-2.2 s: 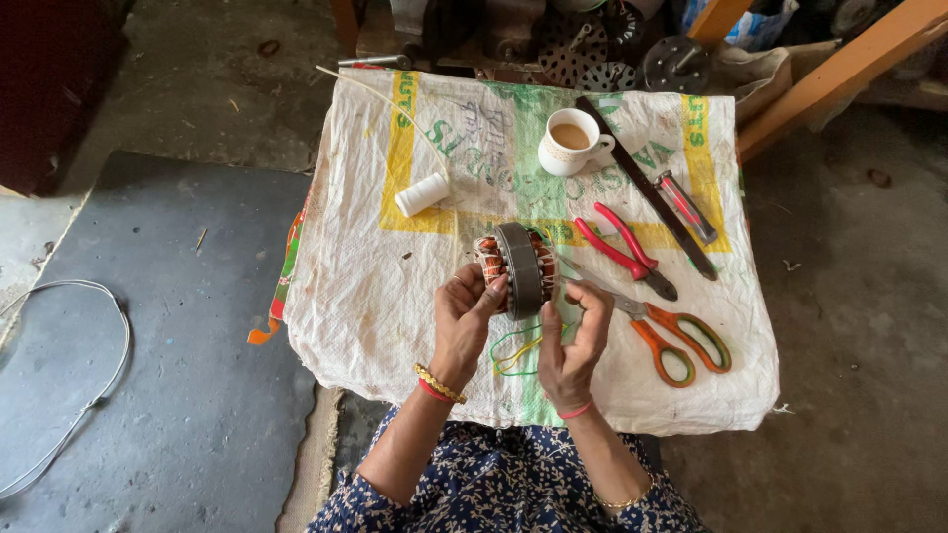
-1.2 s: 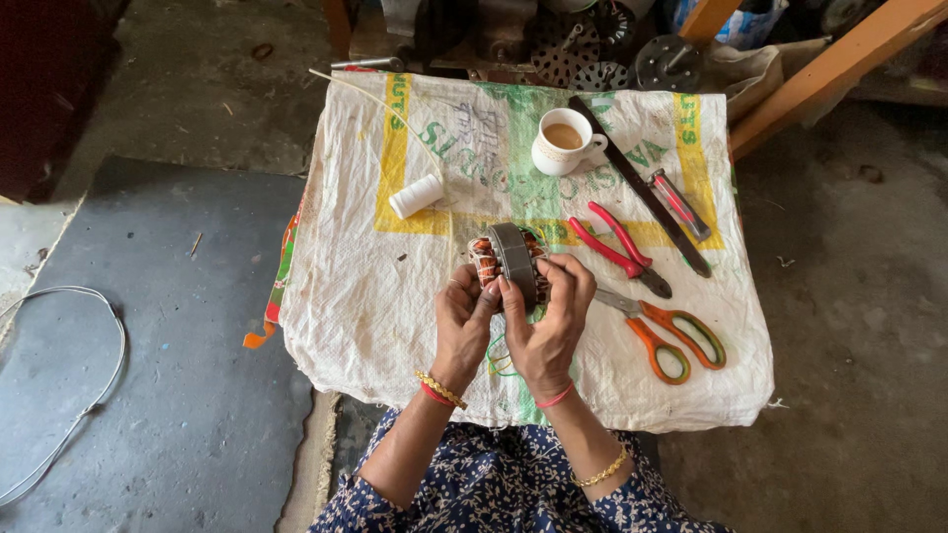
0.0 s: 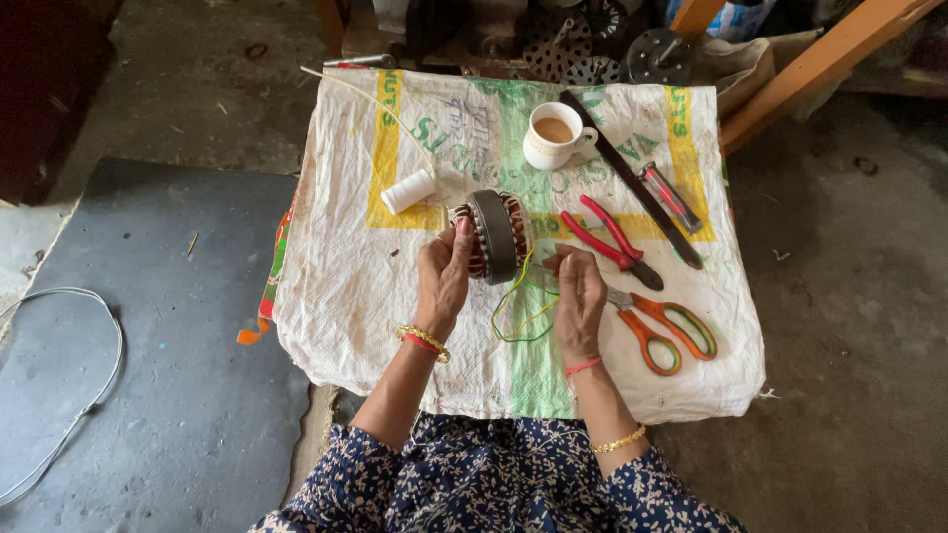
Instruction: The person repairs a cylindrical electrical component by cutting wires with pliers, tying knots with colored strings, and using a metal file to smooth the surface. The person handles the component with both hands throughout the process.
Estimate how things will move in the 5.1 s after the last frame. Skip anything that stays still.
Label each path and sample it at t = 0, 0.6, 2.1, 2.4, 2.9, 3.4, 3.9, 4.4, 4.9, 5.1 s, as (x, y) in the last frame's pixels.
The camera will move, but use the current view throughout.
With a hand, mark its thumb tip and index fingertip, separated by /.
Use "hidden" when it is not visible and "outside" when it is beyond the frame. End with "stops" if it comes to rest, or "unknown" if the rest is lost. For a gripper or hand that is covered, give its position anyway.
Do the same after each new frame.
motor stator with copper windings: (490, 235) (479, 214) (483, 238) stops
left hand: (470, 232)/(486, 236) (496, 250)/(488, 223) (467, 264)/(465, 240) (465, 263)/(464, 240) (464, 263)/(467, 245) (463, 261)/(467, 241) (491, 271)/(481, 257) (505, 288)/(444, 233) (503, 277)/(483, 250) (503, 279)/(483, 250)
right hand: (568, 261)/(555, 255) (482, 311)/(508, 282) (512, 249)/(515, 240) (512, 247)/(510, 253) (507, 246)/(514, 265) (505, 246)/(489, 235) (522, 237)/(501, 238) (513, 234)/(509, 255) (511, 243)/(491, 238) (510, 244)/(489, 238)

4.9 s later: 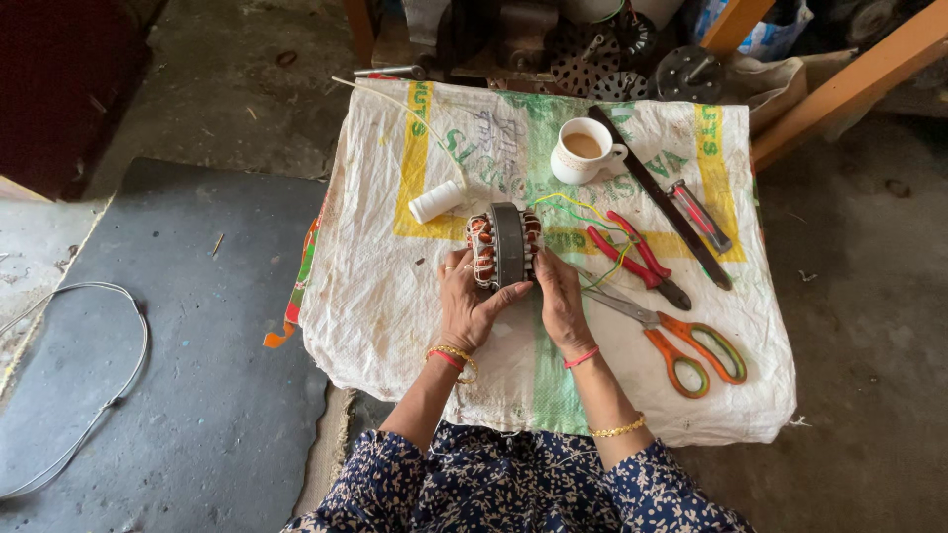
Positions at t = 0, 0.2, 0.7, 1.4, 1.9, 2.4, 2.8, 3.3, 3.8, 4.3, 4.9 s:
motor stator with copper windings: (505, 246) (505, 246) (509, 247) (509, 251) (507, 247) (507, 250) (505, 246) (507, 247) (511, 254) (529, 267) (525, 266)
left hand: (530, 288)/(510, 260) (530, 290)/(510, 260) (520, 304)/(510, 264) (519, 307)/(510, 265) (518, 305)/(512, 265) (516, 308)/(510, 267) (516, 303)/(508, 261) (520, 301)/(511, 261) (540, 295)/(524, 267) (508, 274)/(496, 252) (503, 276)/(500, 266)
right hand: (539, 254)/(518, 248) (538, 255)/(516, 248) (538, 257)/(518, 249) (540, 261)/(518, 245) (544, 270)/(545, 247) (544, 262)/(539, 248) (543, 245)/(519, 253) (549, 247)/(524, 251) (546, 249)/(530, 253) (566, 258)/(547, 265) (562, 265)/(541, 263)

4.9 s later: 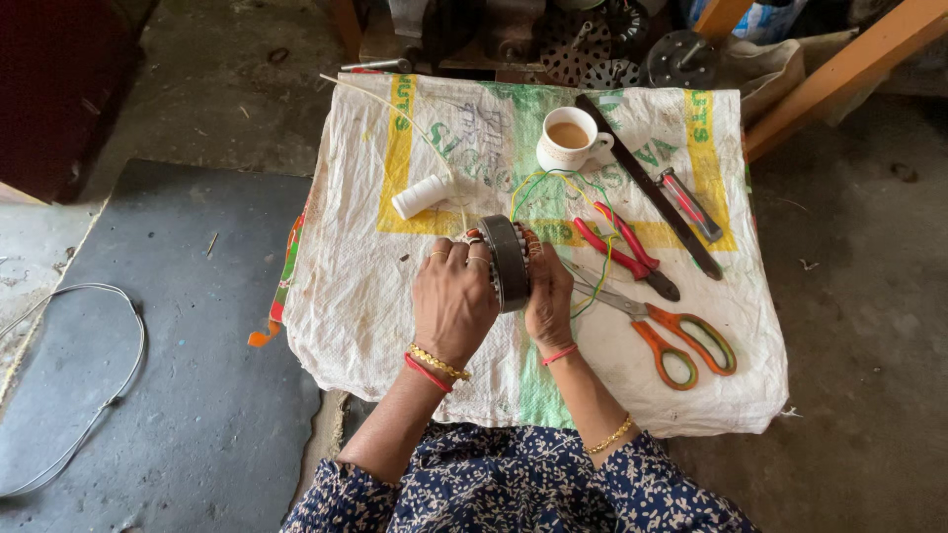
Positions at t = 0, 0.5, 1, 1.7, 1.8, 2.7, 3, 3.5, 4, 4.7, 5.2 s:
motor stator with copper windings: (502, 262) (499, 264) (503, 264) (497, 239) (498, 230) (489, 230) (490, 224) (490, 227) (501, 238) (497, 235) (494, 243)
left hand: (479, 273)/(476, 263) (465, 256)/(466, 254) (476, 249)/(474, 250) (462, 200)/(461, 205) (462, 199)/(462, 198) (469, 238)/(469, 241) (472, 236)/(476, 238) (472, 238)/(478, 238) (465, 180)/(438, 193) (473, 181)/(467, 198) (471, 193)/(468, 207)
right hand: (540, 260)/(522, 259) (540, 254)/(522, 262) (541, 255)/(518, 253) (526, 209)/(526, 238) (526, 198)/(521, 225) (519, 235)/(501, 233) (519, 233)/(499, 230) (519, 234)/(501, 230) (522, 175)/(532, 212) (510, 181)/(525, 208) (511, 194)/(522, 215)

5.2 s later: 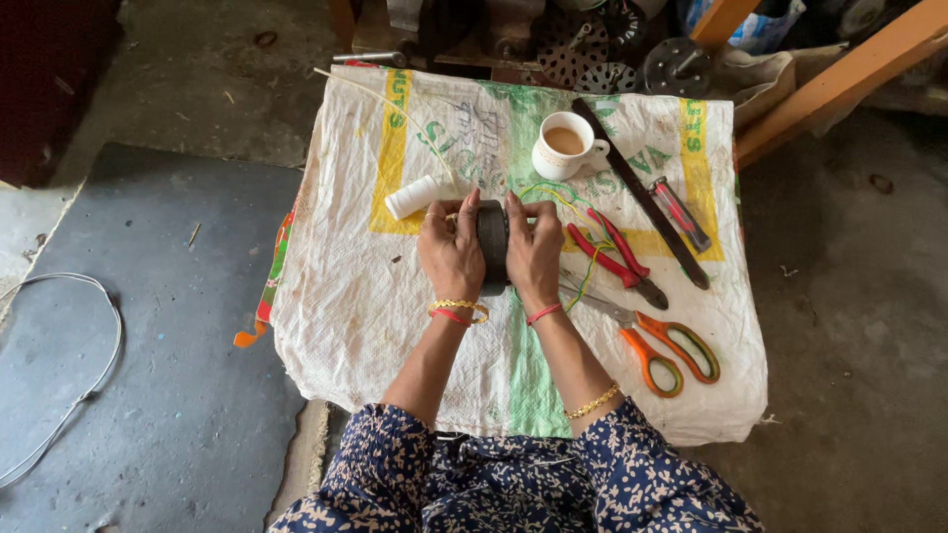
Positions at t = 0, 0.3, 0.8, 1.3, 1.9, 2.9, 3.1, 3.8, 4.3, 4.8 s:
motor stator with copper windings: (492, 246) (495, 248) (496, 255) (497, 254) (496, 259) (496, 262) (495, 259) (495, 257) (495, 260) (495, 265)
left hand: (471, 195)/(467, 209) (475, 198)/(471, 209) (480, 212)/(460, 210) (491, 274)/(474, 248) (496, 279)/(479, 257) (489, 286)/(470, 246) (489, 283)/(471, 247) (494, 282)/(477, 256) stops
right hand: (511, 197)/(520, 217) (511, 200)/(521, 217) (531, 211)/(522, 217) (505, 284)/(532, 229) (497, 290)/(532, 239) (508, 286)/(534, 238) (505, 283)/(532, 238) (504, 283)/(529, 248) (506, 285)/(530, 256) (514, 276)/(531, 247)

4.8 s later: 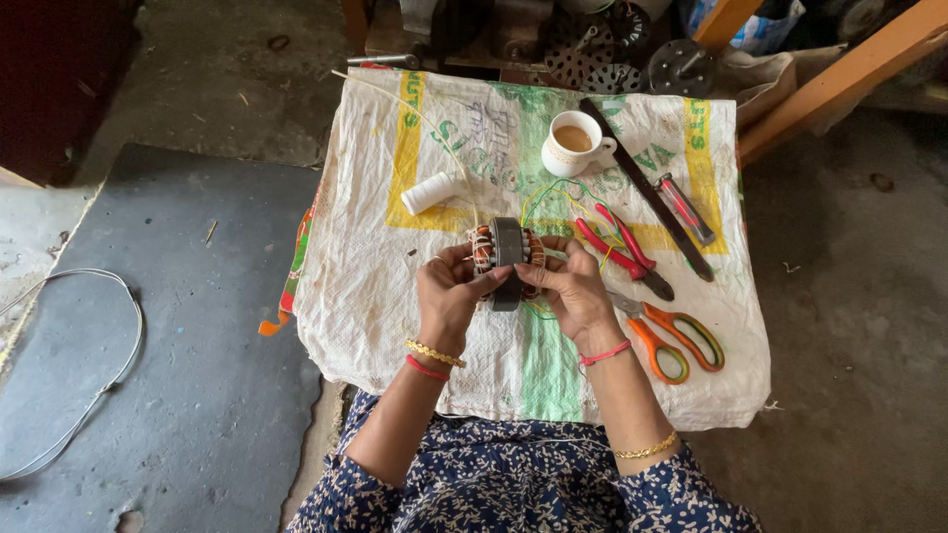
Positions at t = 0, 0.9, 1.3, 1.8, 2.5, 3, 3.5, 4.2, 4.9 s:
motor stator with copper windings: (507, 259) (507, 259) (505, 259) (511, 268) (508, 248) (510, 247) (509, 274) (490, 218) (491, 214)
left hand: (504, 274)/(487, 249) (507, 278)/(486, 257) (505, 278)/(486, 257) (503, 269)/(487, 254) (504, 253)/(457, 222) (508, 253)/(464, 232) (542, 260)/(490, 232) (521, 196)/(508, 179) (520, 178)/(501, 176)
right hand: (525, 270)/(541, 241) (521, 280)/(534, 255) (517, 278)/(534, 253) (523, 272)/(543, 242) (515, 263)/(548, 231) (516, 262)/(547, 234) (479, 324)/(514, 298) (548, 306)/(570, 292) (543, 308)/(559, 302)

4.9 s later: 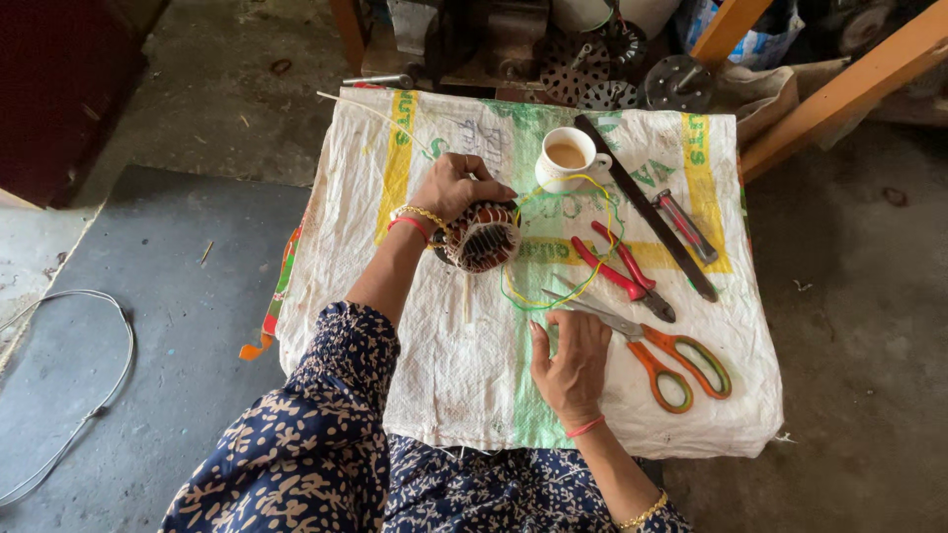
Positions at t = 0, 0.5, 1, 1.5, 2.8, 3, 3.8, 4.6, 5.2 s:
long flat metal file: (646, 207) (646, 207) (646, 207) (646, 207) (694, 214) (784, 265) (586, 205) (705, 323) (636, 302)
right hand: (532, 324)/(548, 318) (565, 321)/(580, 315) (571, 312)/(587, 292) (599, 298)/(611, 288) (760, 258)/(764, 269) (866, 266)/(866, 270) (585, 248)/(597, 221) (581, 288)/(574, 273) (518, 246)/(518, 239)

